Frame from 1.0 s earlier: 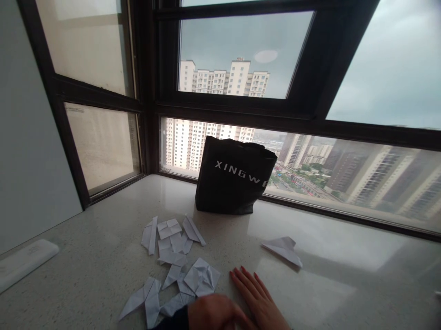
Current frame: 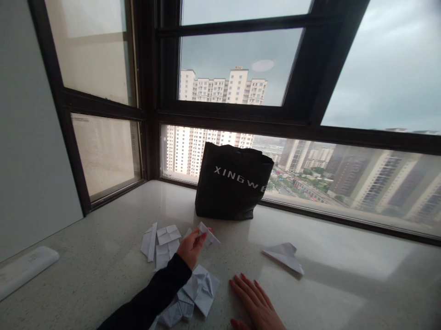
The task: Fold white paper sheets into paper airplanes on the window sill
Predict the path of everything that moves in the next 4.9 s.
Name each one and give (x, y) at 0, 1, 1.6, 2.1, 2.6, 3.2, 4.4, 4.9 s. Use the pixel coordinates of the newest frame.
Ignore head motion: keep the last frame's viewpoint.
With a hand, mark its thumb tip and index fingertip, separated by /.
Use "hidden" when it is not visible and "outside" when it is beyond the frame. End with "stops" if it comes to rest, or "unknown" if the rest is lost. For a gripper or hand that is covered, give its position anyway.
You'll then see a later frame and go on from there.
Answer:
narrow folded white paper airplane: (208, 234) (230, 291) (229, 296) (235, 288) (241, 301) (231, 296) (227, 300) (230, 292)
narrow folded white paper airplane: (150, 242) (150, 240) (162, 235) (162, 236) (219, 286) (223, 284) (222, 293) (226, 285)
small folded white paper square: (168, 235) (168, 235) (177, 241) (197, 253) stops
left hand: (204, 233)/(209, 228) (159, 231)/(152, 228) (166, 227)/(169, 225) (174, 219)/(171, 205) (222, 286)/(218, 257) (225, 307)/(231, 272) (225, 286)/(229, 272) (226, 285)/(226, 275)
right hand: (238, 322)/(230, 285) (243, 293)/(247, 311) (242, 296)/(238, 305) (246, 301)/(243, 297) (249, 299)/(246, 286) (234, 306)/(231, 279) (236, 301)/(245, 271) (242, 300)/(234, 293)

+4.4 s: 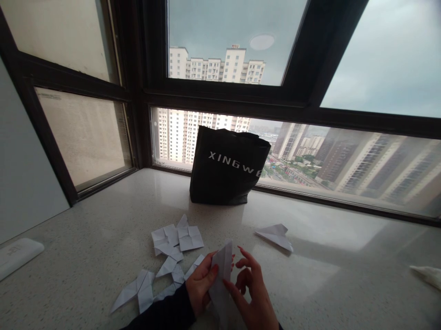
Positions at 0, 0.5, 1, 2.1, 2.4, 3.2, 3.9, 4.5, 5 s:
narrow folded white paper airplane: (222, 280) (225, 273) (227, 263) (234, 253) (239, 272) (253, 266) (255, 259) (253, 260) (254, 263)
narrow folded white paper airplane: (216, 274) (220, 268) (223, 259) (198, 222) (239, 268) (253, 262) (257, 256) (255, 258) (255, 261)
left hand: (219, 267)/(224, 253) (220, 266)/(221, 257) (208, 234)/(208, 238) (197, 201)/(198, 196) (230, 266)/(229, 262) (234, 260)/(246, 246) (243, 258)/(238, 252) (240, 261)/(228, 252) (239, 259)/(227, 251)
right hand: (230, 280)/(239, 252) (236, 278)/(228, 273) (241, 267)/(238, 272) (243, 261)/(240, 265) (242, 268)/(238, 270) (253, 260)/(246, 260) (251, 258)/(247, 251) (250, 259)/(247, 257) (249, 257)/(247, 258)

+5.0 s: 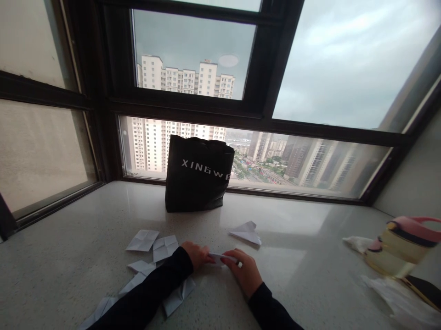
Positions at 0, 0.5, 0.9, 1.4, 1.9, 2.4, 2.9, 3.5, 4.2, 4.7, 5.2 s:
narrow folded white paper airplane: (222, 260) (239, 268) (247, 258) stops
narrow folded white paper airplane: (220, 258) (237, 262) (245, 253) stops
small folded white paper square: (165, 247) (165, 247) (165, 247) (165, 247) (165, 247) (166, 246) (168, 235) (199, 274) (191, 273) (189, 283) (191, 292)
large layered white origami square: (178, 294) (178, 294) (178, 294) (178, 294) (178, 294) (171, 287) (179, 310) (180, 314) stops
left hand: (215, 261)/(204, 256) (208, 261)/(199, 266) outside outside (187, 288)/(178, 298) (158, 257)/(161, 245) (162, 242)/(169, 237) (188, 284)/(187, 254) (189, 282)/(191, 277) (187, 281)/(183, 278) (191, 287)/(187, 282)
right hand: (223, 256)/(222, 258) (251, 261)/(251, 262) (258, 248)/(258, 247) (260, 253)/(265, 241) (247, 248)/(252, 247) outside/(176, 286) (186, 307)/(183, 298) (205, 275)/(196, 271) (201, 281)/(192, 275) (197, 290)/(190, 279) (195, 294)/(191, 285)

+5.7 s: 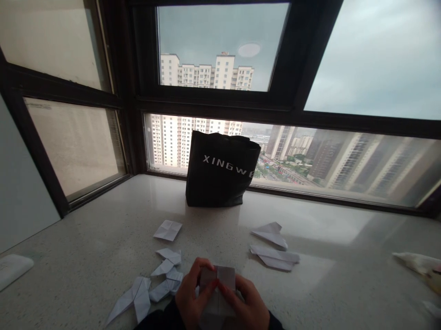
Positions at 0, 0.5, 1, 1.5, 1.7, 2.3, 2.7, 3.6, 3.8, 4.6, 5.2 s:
small folded white paper square: (218, 287) (216, 289) (221, 276) (219, 280) (219, 278) (226, 266) (234, 259) (230, 264) stops
small folded white paper square: (168, 230) (168, 230) (171, 230) (174, 229) (178, 225) (193, 229) (201, 253) (204, 261) stops
left hand: (217, 283)/(213, 274) (216, 282)/(213, 274) (174, 229)/(172, 221) (175, 229)/(167, 227) (180, 224)/(172, 221) (195, 229)/(194, 216) (200, 260)/(198, 243) (201, 258)/(190, 235) (199, 257)/(191, 236) (200, 267)/(192, 238) (202, 266)/(189, 237)
right hand: (221, 288)/(214, 276) (219, 291)/(212, 281) (224, 276)/(219, 285) (222, 277)/(217, 285) (223, 277)/(218, 285) (231, 266)/(223, 274) (237, 263)/(232, 272) (235, 265)/(229, 272) (235, 265)/(229, 272) (236, 266)/(231, 277) (235, 266)/(228, 272)

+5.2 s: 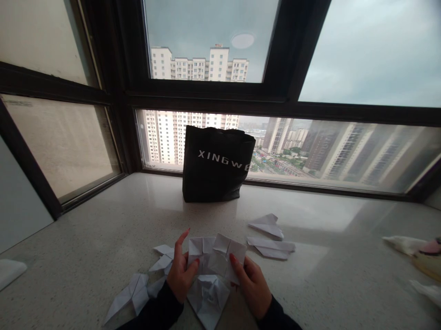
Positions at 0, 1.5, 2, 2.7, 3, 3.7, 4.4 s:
left hand: (199, 260)/(187, 233) (202, 264)/(196, 237) (203, 263)/(197, 238) (203, 263)/(197, 238) (203, 263)/(197, 237) (203, 264)/(197, 238) (203, 260)/(191, 234)

